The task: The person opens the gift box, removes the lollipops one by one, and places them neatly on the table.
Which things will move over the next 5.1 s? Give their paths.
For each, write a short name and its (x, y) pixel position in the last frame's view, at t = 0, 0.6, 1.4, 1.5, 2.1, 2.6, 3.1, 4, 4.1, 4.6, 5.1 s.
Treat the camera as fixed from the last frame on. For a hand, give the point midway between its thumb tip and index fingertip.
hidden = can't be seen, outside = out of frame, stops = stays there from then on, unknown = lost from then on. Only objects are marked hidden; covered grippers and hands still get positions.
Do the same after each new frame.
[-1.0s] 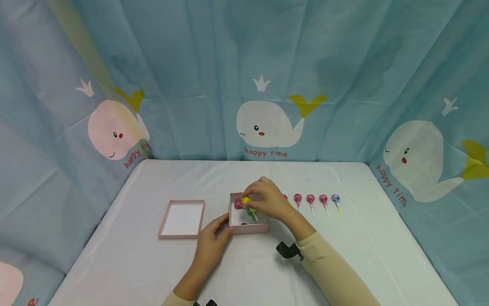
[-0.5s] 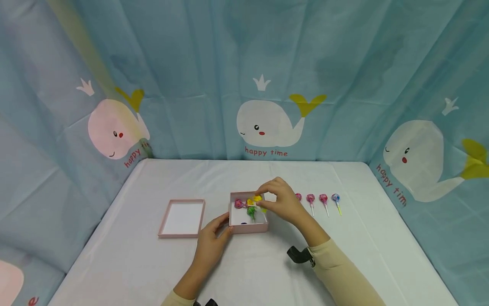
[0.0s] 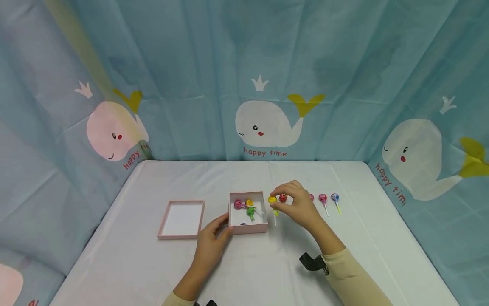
yellow lollipop: (273, 201) (284, 208) (287, 218) (288, 218) (287, 222) stops
right hand: (266, 201) (279, 210) (282, 220) (282, 221) (282, 224) (282, 225) (282, 225) (277, 214) (274, 212) (250, 206) (235, 214)

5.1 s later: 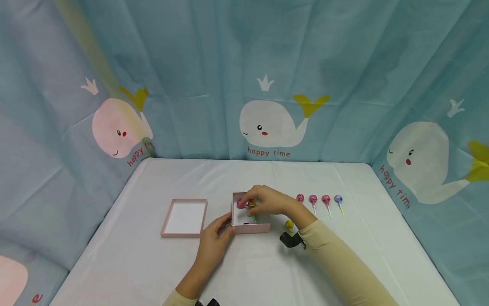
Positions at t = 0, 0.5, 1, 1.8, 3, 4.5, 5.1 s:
purple lollipop: (246, 224) hidden hidden hidden (251, 200) (303, 210) (306, 217)
right hand: (238, 213) (234, 223) (233, 225) (239, 228) (244, 202) (299, 211) (301, 219)

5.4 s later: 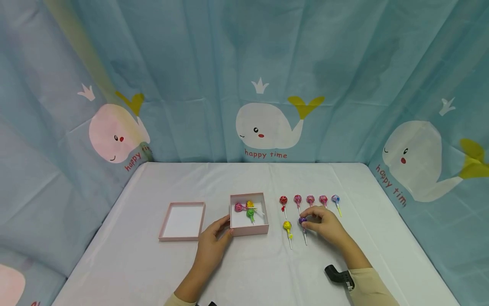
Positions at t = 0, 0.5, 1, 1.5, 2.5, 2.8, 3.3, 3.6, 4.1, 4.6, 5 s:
right hand: (298, 223) (298, 223) (297, 224) (298, 224) (292, 210) (283, 204) (265, 196) (253, 193) (241, 197) (235, 204) (234, 209)

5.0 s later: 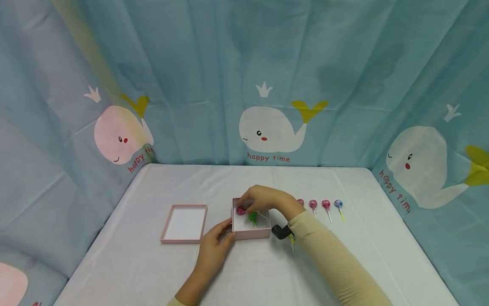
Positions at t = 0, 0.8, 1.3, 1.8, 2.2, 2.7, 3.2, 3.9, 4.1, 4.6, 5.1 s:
pink lollipop: (241, 211) (241, 216) (241, 215) (246, 201) (265, 196) (294, 203) (315, 211) (320, 217) (320, 217) (319, 224) (319, 226)
right hand: (236, 212) (235, 218) (234, 217) (239, 203) (257, 197) (288, 206) (309, 213) (314, 218) (315, 219) (314, 224) (313, 227)

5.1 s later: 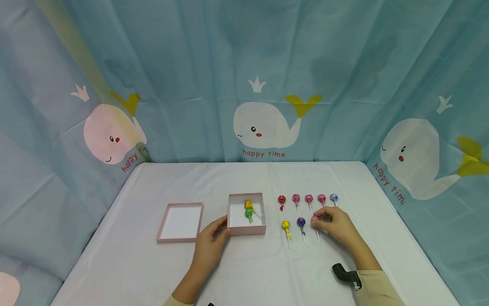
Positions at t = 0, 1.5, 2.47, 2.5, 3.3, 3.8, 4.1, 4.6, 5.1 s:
green lollipop: (248, 213) (248, 213) (248, 213) (248, 213) (248, 213) (245, 214) (243, 215) (242, 215) (241, 204)
right hand: (309, 221) (288, 200) (247, 203) (246, 204) (243, 216) (239, 215) (237, 216) (234, 218) (233, 207)

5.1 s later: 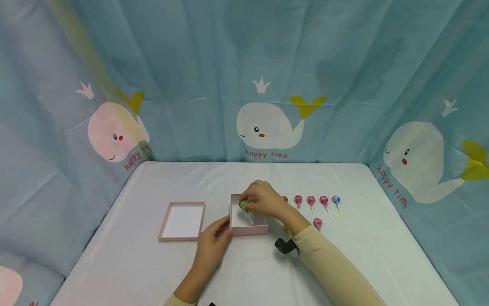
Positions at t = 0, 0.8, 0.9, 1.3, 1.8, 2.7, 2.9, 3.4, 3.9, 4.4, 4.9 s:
green lollipop: (243, 204) (264, 199) (267, 199) (281, 200) (306, 206) (333, 214) (334, 215) (335, 219) (334, 222) stops
right hand: (236, 206) (258, 200) (261, 200) (276, 201) (303, 207) (329, 214) (331, 215) (331, 221) stops

